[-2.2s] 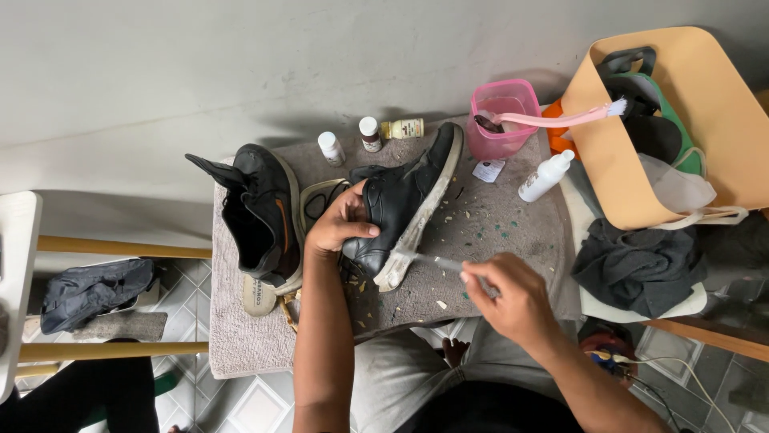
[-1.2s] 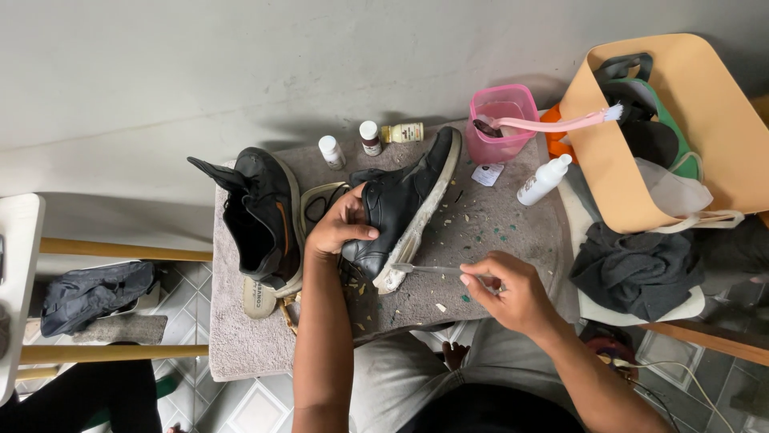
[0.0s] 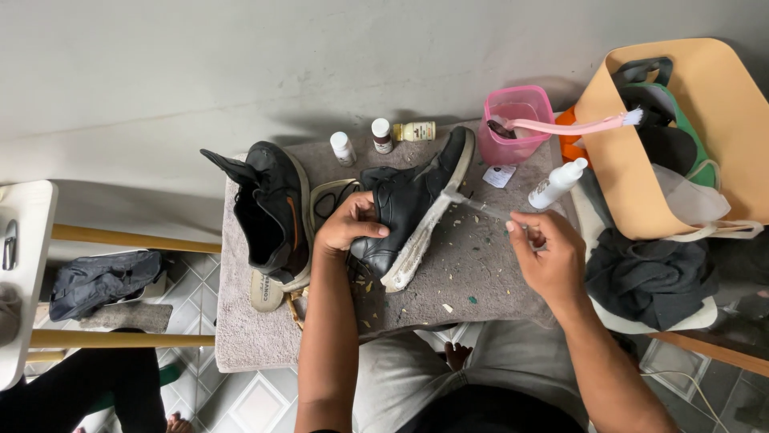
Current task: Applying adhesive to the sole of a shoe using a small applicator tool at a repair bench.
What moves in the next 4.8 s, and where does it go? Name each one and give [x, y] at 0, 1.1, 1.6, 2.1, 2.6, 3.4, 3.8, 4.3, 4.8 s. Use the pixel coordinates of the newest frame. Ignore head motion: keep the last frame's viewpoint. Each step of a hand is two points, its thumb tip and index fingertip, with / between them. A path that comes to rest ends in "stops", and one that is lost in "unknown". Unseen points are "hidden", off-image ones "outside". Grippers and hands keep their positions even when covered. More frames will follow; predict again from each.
clear-handled toothbrush: [490, 212] [495, 212] [497, 199] [556, 127] [538, 120] [506, 188] [494, 197] [490, 202] [481, 224]
right hand: [507, 226]/[508, 218] [515, 221]/[514, 214] [522, 199]/[524, 194] [579, 139]/[585, 137] [550, 107]/[557, 111] [527, 195]/[525, 188] [521, 198]/[521, 193] [517, 208]/[515, 199] [502, 235]/[499, 226]

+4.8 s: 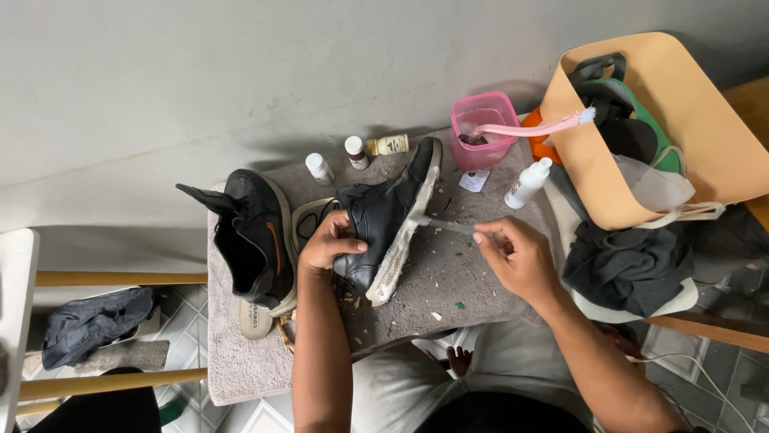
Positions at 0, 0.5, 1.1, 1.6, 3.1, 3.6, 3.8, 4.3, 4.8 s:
clear-handled toothbrush: [458, 227] [445, 263] [433, 271] [415, 296] [440, 266] [451, 237] [443, 249] [434, 270] [439, 262]
right hand: [479, 237]/[475, 228] [469, 266]/[464, 258] [452, 284]/[447, 279] [435, 303]/[436, 300] [459, 282]/[457, 276] [468, 254]/[464, 247] [467, 252]/[463, 247] [462, 272]/[457, 264] [464, 262]/[459, 255]

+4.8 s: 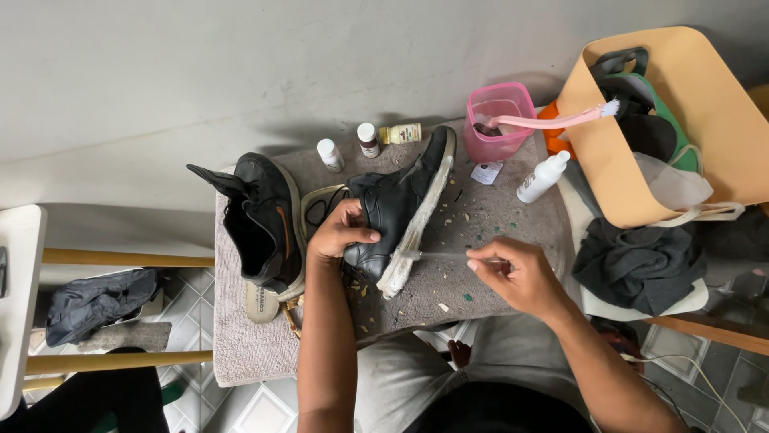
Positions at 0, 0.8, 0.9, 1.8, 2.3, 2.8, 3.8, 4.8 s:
clear-handled toothbrush: [449, 256] [470, 210] [485, 187] [485, 188] [472, 185] [467, 176] [478, 193] [473, 197]
left hand: [376, 235]/[383, 212] [375, 238]/[382, 215] [376, 237]/[383, 215] [377, 238]/[384, 215] [377, 238]/[384, 216] [385, 242]/[392, 218] [388, 244]/[395, 220] [388, 247]/[398, 220]
right hand: [475, 257]/[470, 250] [498, 212]/[496, 205] [503, 205]/[500, 198] [500, 198]/[507, 195] [480, 202]/[488, 202] [474, 193]/[483, 193] [486, 208]/[495, 206] [479, 214]/[488, 217]

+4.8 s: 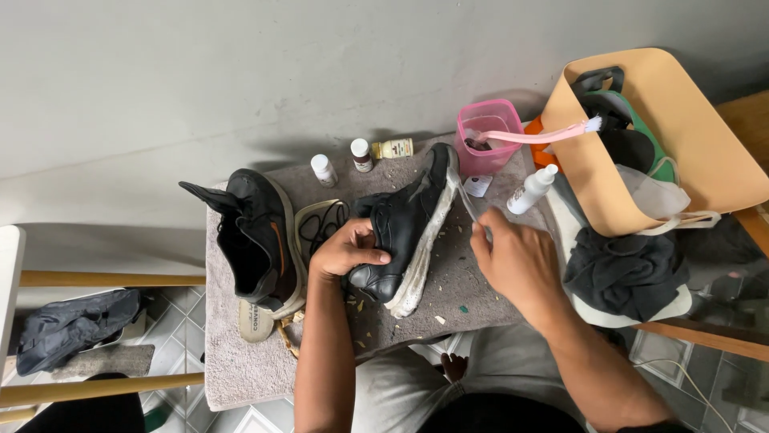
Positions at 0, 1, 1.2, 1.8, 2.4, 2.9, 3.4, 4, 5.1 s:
clear-handled toothbrush: [470, 208] [458, 228] [448, 273] [452, 288] [440, 317] [432, 322] [439, 312] [428, 330] [453, 291]
left hand: [385, 259]/[395, 232] [385, 256]/[393, 231] [386, 257]/[376, 248] [382, 253]/[387, 231] [384, 255]/[382, 243] [384, 256]/[387, 239] [384, 257]/[381, 244] [384, 256]/[384, 243] [377, 256]/[382, 235]
right hand: [477, 225]/[485, 227] [466, 262]/[472, 261] [466, 294]/[470, 295] [476, 293]/[477, 295] [464, 325]/[467, 323] [455, 333]/[458, 332] [457, 329]/[461, 327] [448, 337]/[451, 337] [479, 299]/[475, 293]

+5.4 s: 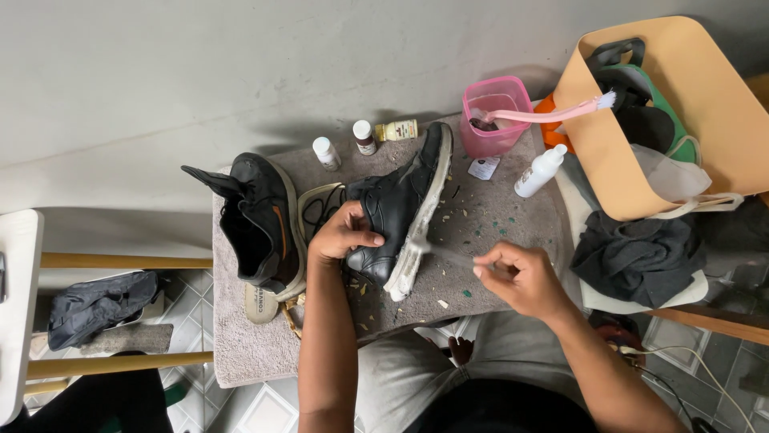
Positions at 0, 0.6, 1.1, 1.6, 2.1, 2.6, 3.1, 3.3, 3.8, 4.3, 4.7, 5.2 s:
clear-handled toothbrush: [458, 257] [455, 249] [455, 250] [458, 253] [461, 247] [459, 251] [460, 262] [466, 239] [464, 228] [470, 222] [481, 189] [509, 165]
right hand: [483, 270]/[477, 264] [478, 269]/[473, 264] [479, 269]/[474, 263] [481, 271]/[477, 267] [483, 265]/[479, 261] [480, 270]/[476, 265] [485, 268]/[481, 263] [487, 255]/[483, 250] [487, 239]/[484, 233] [495, 226]/[492, 222] [498, 209]/[497, 206] [532, 187]/[538, 182]

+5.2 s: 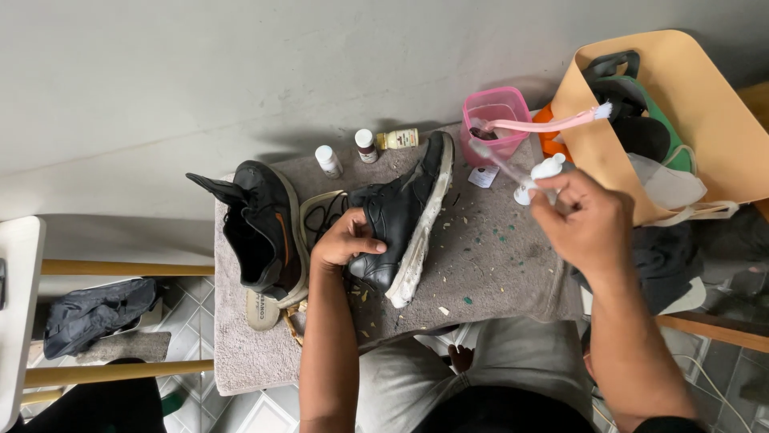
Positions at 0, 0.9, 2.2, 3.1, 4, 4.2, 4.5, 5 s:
clear-handled toothbrush: [511, 171] [513, 143] [462, 242] [456, 246] [436, 308] [436, 310] [440, 307] [449, 288]
right hand: [534, 193]/[540, 188] [534, 150]/[541, 151] [489, 243]/[479, 236] [479, 267]/[470, 260] [457, 314]/[452, 311] [458, 317]/[452, 312] [461, 316]/[457, 310] [476, 292]/[466, 285]

